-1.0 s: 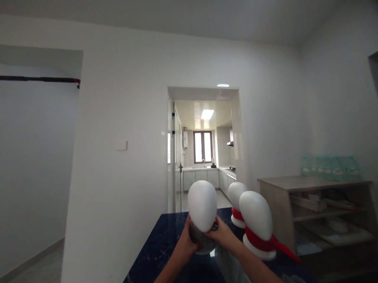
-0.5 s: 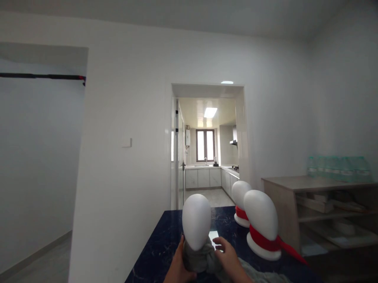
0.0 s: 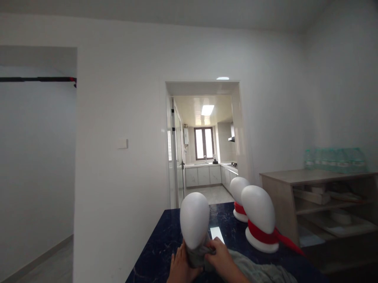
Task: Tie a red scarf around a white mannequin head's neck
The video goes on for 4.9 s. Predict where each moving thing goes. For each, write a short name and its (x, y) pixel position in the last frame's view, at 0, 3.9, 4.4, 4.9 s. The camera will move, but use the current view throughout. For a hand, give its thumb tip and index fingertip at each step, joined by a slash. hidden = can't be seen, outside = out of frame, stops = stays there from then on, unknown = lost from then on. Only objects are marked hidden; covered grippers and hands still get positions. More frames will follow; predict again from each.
white mannequin head: (195, 225) (217, 215) (223, 225) (162, 211)
gray scarf: (206, 257) (195, 246) (195, 250) (195, 250)
left hand: (197, 272)/(184, 241) (193, 258)/(194, 233) (211, 271)/(207, 230) (173, 225)/(160, 223)
right hand: (209, 258)/(206, 254) (213, 233)/(223, 218) (217, 249)/(227, 227) (218, 275)/(212, 241)

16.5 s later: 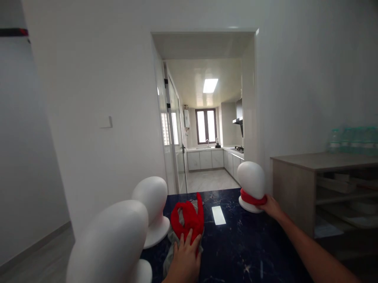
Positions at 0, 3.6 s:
white mannequin head: (252, 184) (223, 230)
right hand: (258, 204)/(260, 199) (266, 250)/(267, 258)

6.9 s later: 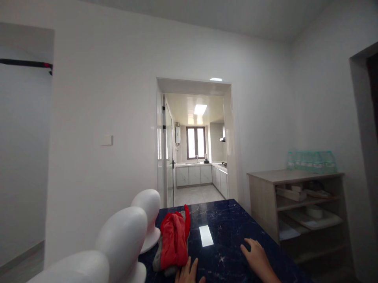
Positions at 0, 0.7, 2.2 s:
left hand: (200, 279)/(194, 259) outside/(207, 269) outside/(206, 270)

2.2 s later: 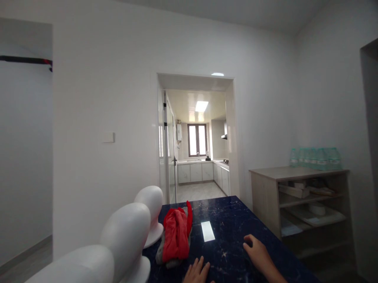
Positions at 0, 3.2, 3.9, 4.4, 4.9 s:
white mannequin head: (77, 267) hidden (209, 220) stops

